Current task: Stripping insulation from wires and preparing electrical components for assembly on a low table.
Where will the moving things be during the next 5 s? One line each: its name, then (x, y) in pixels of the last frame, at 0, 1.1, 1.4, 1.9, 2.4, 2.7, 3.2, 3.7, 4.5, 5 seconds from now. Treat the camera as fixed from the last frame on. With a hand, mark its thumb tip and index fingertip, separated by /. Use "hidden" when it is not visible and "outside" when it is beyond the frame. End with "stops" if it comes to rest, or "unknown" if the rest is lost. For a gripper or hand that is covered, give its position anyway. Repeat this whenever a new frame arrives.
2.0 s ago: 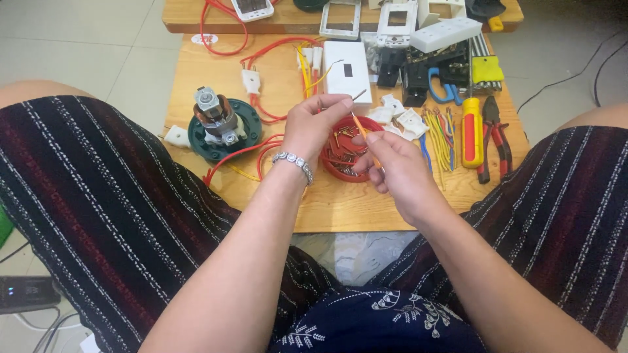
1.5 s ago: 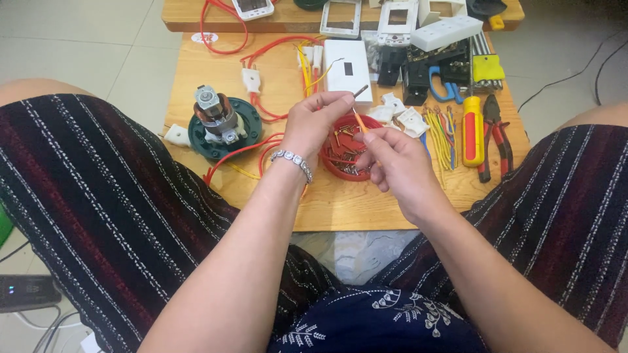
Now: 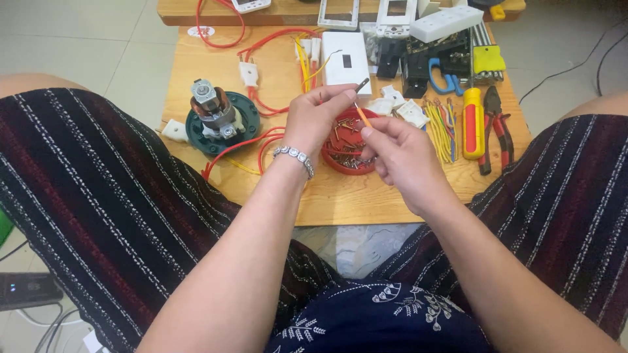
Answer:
orange screwdriver: (370, 127) (380, 143) (370, 119) (394, 103) (394, 101) (393, 101) (392, 102) (394, 102) (407, 109) (407, 110)
metal plug pin: (362, 85) (363, 88) (351, 78) hidden hidden hidden hidden hidden hidden hidden
left hand: (360, 94)/(357, 92) (363, 96)/(360, 93) (342, 87)/(342, 82) (340, 118)/(343, 109) (339, 117)/(344, 113) (344, 130)/(348, 128) (362, 139)/(360, 134) (348, 99)/(349, 101) (361, 111)/(365, 120) (361, 108)/(366, 119)
right hand: (367, 129)/(362, 126) (377, 121)/(360, 127) (369, 116)/(361, 120) (394, 106)/(385, 108) (394, 108)/(384, 108) (394, 107)/(384, 109) (392, 110)/(383, 109) (394, 109)/(385, 109) (383, 114)/(380, 102) (379, 116)/(380, 107)

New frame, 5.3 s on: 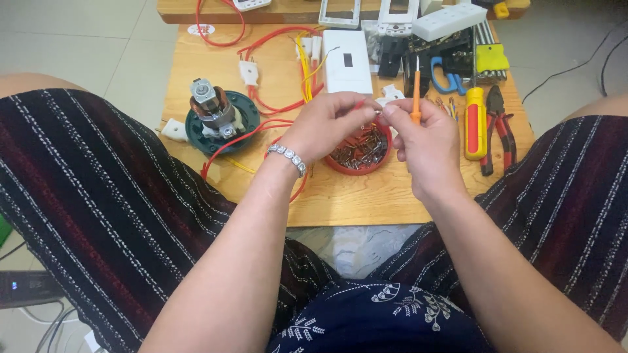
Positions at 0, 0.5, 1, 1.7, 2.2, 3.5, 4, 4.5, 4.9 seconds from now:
orange screwdriver: (416, 106) (405, 107) (371, 122) (365, 119) (372, 135) (372, 124) stops
metal plug pin: (380, 112) (374, 108) (345, 78) (354, 83) (357, 92) (355, 94) (353, 91) stops
left hand: (368, 114)/(373, 111) (357, 113)/(363, 105) (334, 83)/(335, 88) (341, 90)/(344, 91) (345, 96)/(349, 95) stops
right hand: (389, 109)/(391, 107) (389, 109)/(387, 110) (366, 133)/(368, 104) (369, 126)/(362, 115) (375, 123)/(360, 121) (372, 133)/(367, 118) (373, 130)/(363, 123) (372, 128)/(364, 122) (374, 129)/(363, 114)

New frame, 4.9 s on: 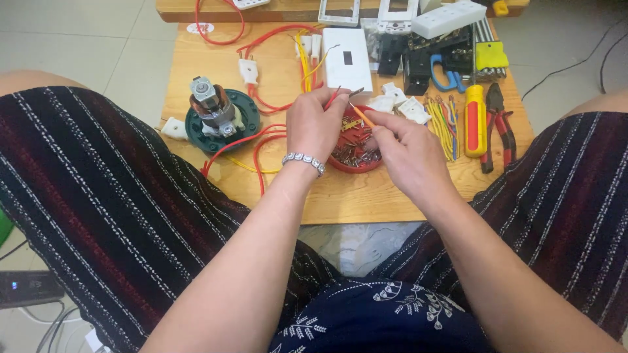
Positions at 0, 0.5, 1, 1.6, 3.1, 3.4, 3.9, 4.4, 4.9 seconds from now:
left hand: (343, 97)/(347, 101) (343, 97)/(346, 95) (343, 97)/(347, 96) (339, 92)/(340, 86) (341, 97)/(344, 99) (338, 93)/(344, 96) (341, 95)/(344, 97) (343, 93)/(346, 92) (343, 91)/(343, 99)

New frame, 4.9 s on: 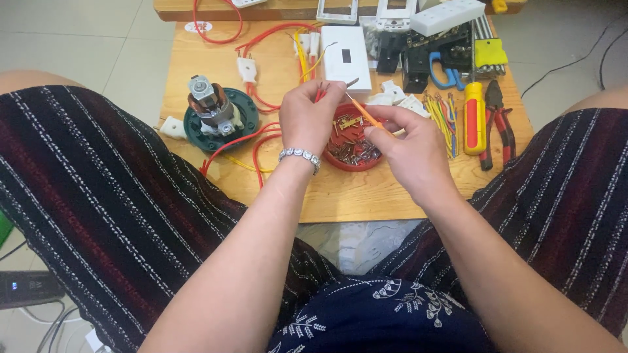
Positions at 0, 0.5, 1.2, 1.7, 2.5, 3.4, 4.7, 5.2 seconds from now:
left hand: (342, 88)/(342, 96) (341, 93)/(341, 96) (345, 95)/(344, 97) (345, 94)/(344, 98) (346, 92)/(345, 97) (348, 93)/(348, 88) (348, 96)/(351, 93) (351, 98)/(351, 95)
right hand: (368, 134)/(368, 112) (362, 135)/(370, 125) (362, 142)/(371, 135) (371, 128)/(365, 135) (368, 131)/(366, 129) (365, 136)/(366, 124) (365, 136)/(362, 134) (364, 140)/(360, 136)

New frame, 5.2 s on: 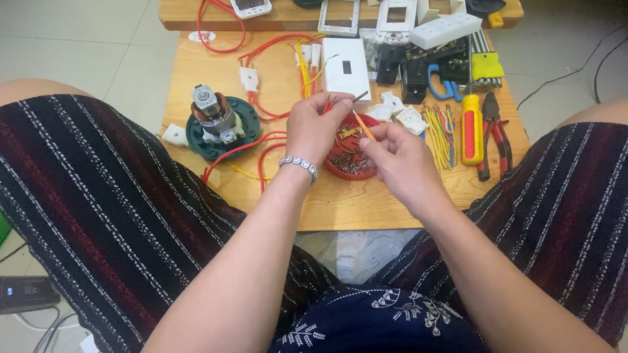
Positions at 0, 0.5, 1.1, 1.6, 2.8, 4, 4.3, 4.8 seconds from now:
orange screwdriver: (369, 134) (366, 130) (365, 130) (368, 130) (375, 134) (386, 171) (396, 165) (399, 153)
metal plug pin: (360, 96) (362, 97) (361, 100) (367, 98) (377, 106) (381, 112) (357, 91) hidden
left hand: (351, 104)/(351, 101) (352, 106)/(353, 102) (351, 106)/(354, 102) (355, 105)/(358, 101) (368, 113)/(370, 107) (372, 118)/(373, 113) (344, 102)/(347, 94) (348, 129)/(354, 120)
right hand: (363, 145)/(360, 142) (364, 139)/(357, 143) (370, 135)/(358, 143) (374, 137)/(361, 146) (376, 133)/(363, 145) (373, 136)/(364, 141) (380, 125)/(375, 133) (388, 122)/(379, 127)

